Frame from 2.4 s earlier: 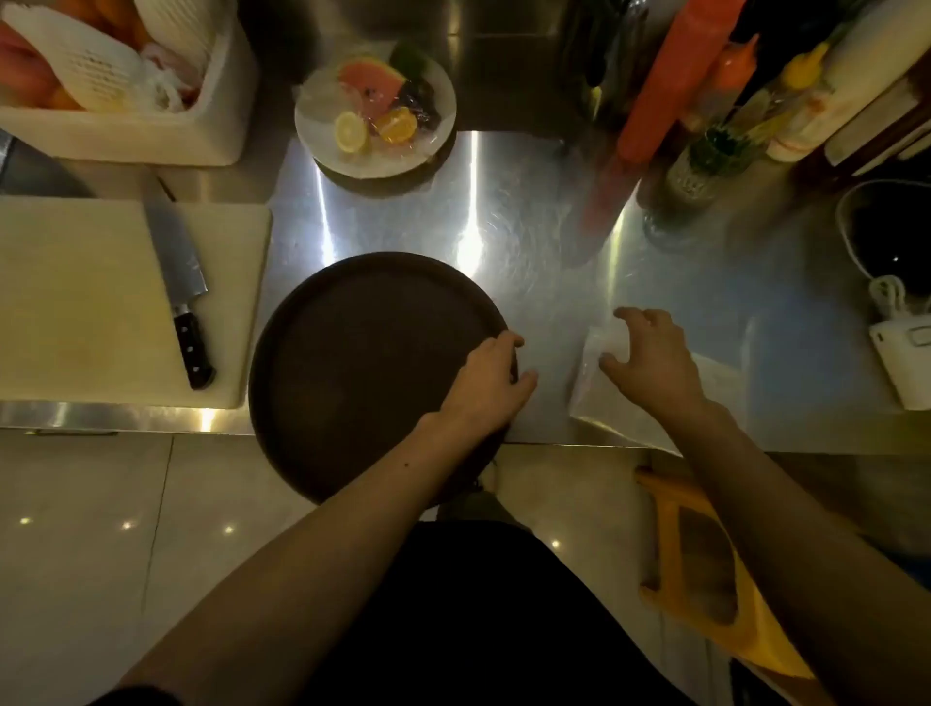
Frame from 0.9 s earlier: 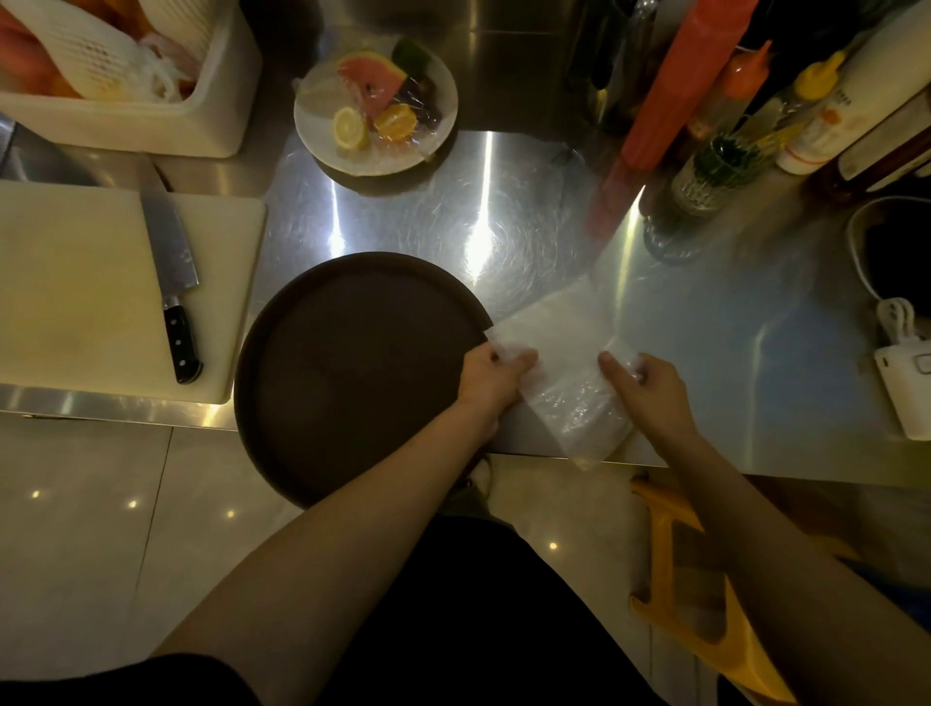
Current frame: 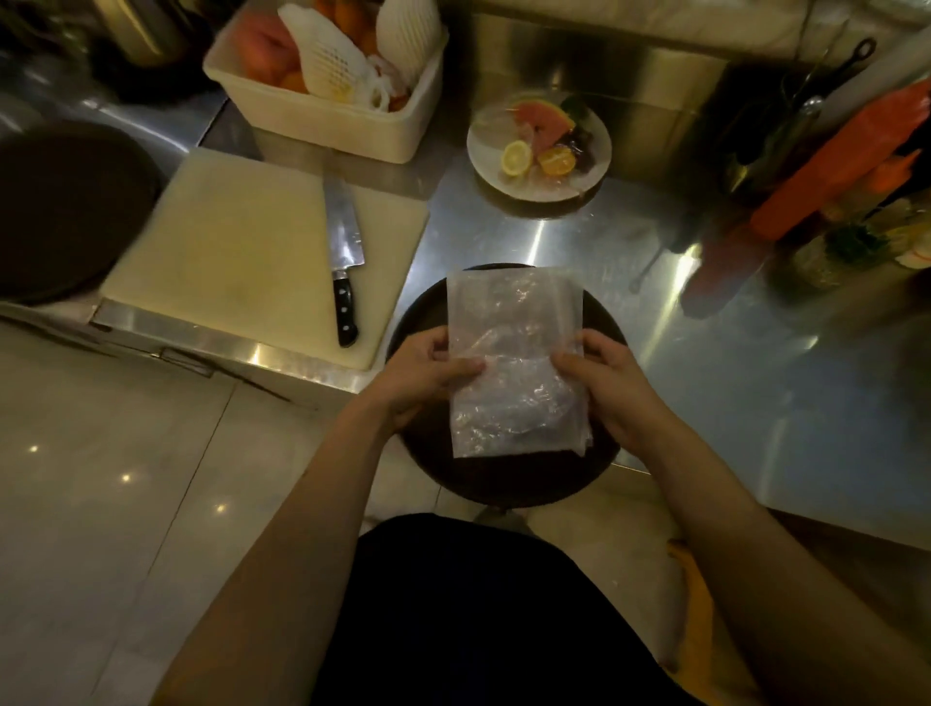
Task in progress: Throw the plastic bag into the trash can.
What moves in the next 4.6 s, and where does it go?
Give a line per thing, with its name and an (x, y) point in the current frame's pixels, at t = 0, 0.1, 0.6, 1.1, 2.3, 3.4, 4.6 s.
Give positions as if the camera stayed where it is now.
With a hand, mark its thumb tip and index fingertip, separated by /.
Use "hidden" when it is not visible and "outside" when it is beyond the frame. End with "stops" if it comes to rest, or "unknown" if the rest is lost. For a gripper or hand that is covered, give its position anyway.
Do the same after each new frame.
clear plastic bag: (516, 362) (480, 363) (118, 472) outside outside outside outside
left hand: (481, 365)/(479, 340) (429, 371)/(434, 344) (69, 456)/(56, 451) outside outside outside outside
right hand: (553, 354)/(549, 343) (510, 354)/(506, 339) (206, 402)/(172, 400) outside outside outside outside

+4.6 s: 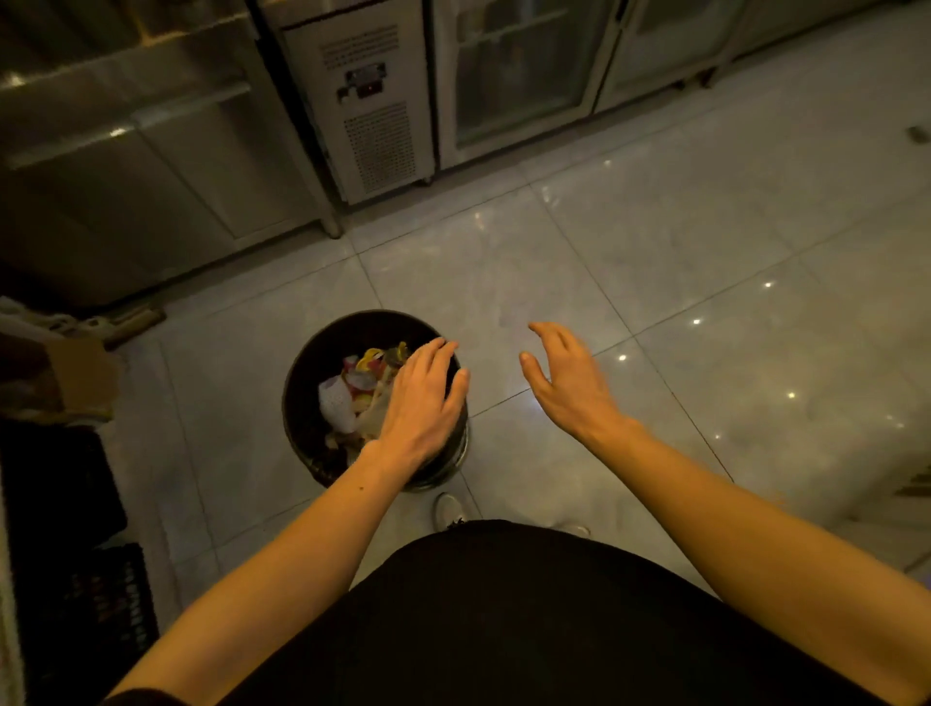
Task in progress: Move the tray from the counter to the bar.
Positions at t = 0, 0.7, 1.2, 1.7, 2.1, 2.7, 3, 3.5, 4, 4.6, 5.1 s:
left hand: (463, 368)/(451, 342) outside outside outside outside outside outside outside outside outside outside
right hand: (523, 352)/(533, 323) outside outside outside outside outside outside outside outside outside outside

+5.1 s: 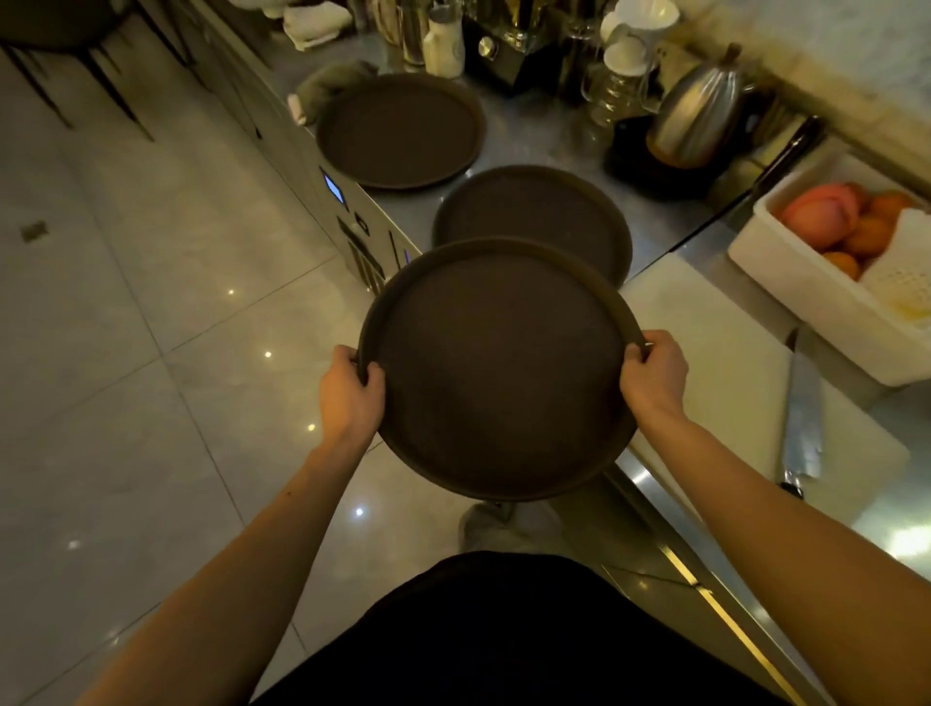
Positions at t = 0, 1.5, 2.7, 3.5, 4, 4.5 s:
round brown serving tray: (502, 368) (526, 239) (520, 232) (399, 200) (312, 179) (357, 138)
left hand: (373, 356)/(366, 356) (442, 214)/(441, 198) (433, 206)/(423, 219) (296, 193)/(291, 209) (215, 153)/(216, 169) (271, 109)/(271, 127)
right hand: (635, 345)/(636, 338) (616, 278)/(626, 277) (617, 267)/(613, 284) (506, 190)/(509, 203) (414, 185)/(418, 200) (446, 150)/(448, 165)

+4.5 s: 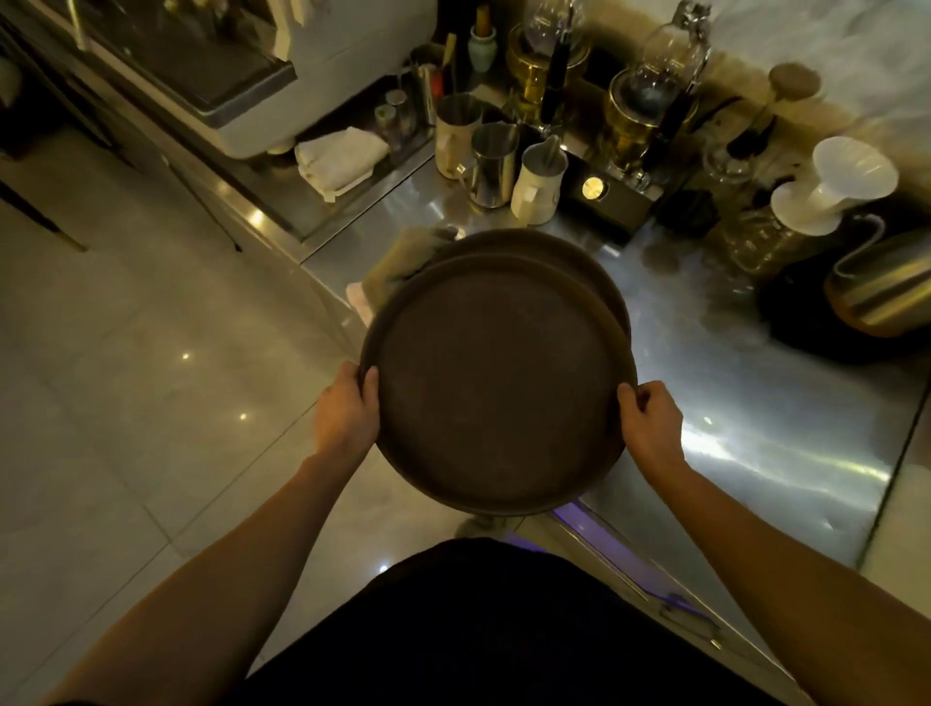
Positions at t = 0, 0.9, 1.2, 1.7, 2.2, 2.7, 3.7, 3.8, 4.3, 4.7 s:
round brown serving tray: (498, 383) (507, 329) (512, 331) (517, 332) (522, 339) (526, 343) (514, 227) (511, 207) (530, 112) (587, 31)
left hand: (373, 367)/(365, 378) (413, 282)/(401, 297) (419, 295)/(408, 300) (436, 294)/(414, 294) (436, 282)/(417, 305) (432, 271)/(424, 292) (395, 155)/(419, 134) (388, 134)/(410, 108) (377, 7)/outside outside
right hand: (626, 385)/(628, 401) (615, 371)/(616, 387) (622, 370)/(625, 387) (616, 368)/(621, 382) (636, 355)/(631, 380) (644, 373)/(637, 388) (678, 277)/(687, 246) (683, 258)/(694, 224) (736, 155)/(735, 131) (812, 41)/(811, 44)

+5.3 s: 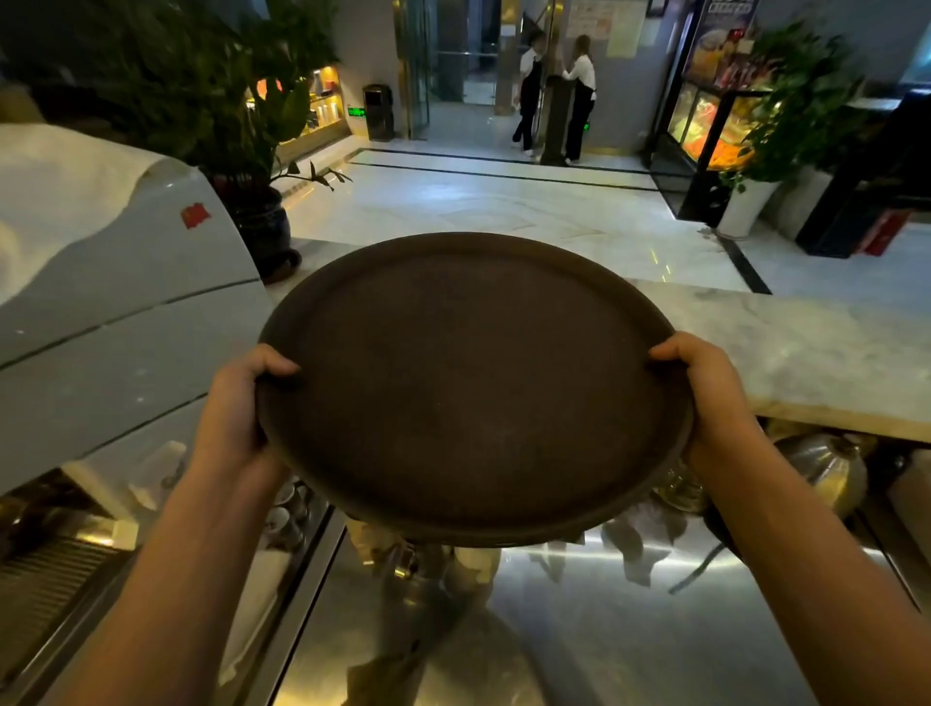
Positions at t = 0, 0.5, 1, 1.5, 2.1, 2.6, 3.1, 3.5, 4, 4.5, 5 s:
round brown serving tray: (474, 384) (454, 268) (467, 235) (453, 250) (438, 286) (431, 301) (426, 299) (424, 300) (418, 298) (418, 296) (418, 290)
left hand: (303, 367)/(326, 340) (331, 243)/(341, 238) (372, 227)/(374, 221) (366, 236)/(368, 235) (356, 276)/(356, 277) (349, 291)/(348, 293) (345, 292)/(346, 297) (339, 290)/(338, 295) (336, 287)/(332, 292) (337, 285)/(331, 289) (352, 290)/(334, 276)
right hand: (644, 350)/(624, 339) (581, 239)/(567, 243) (566, 214)/(564, 220) (544, 238)/(551, 240) (524, 274)/(526, 275) (513, 286)/(517, 288) (509, 281)/(511, 284) (507, 280)/(510, 282) (502, 280)/(503, 284) (498, 278)/(502, 280) (495, 288)/(501, 287)

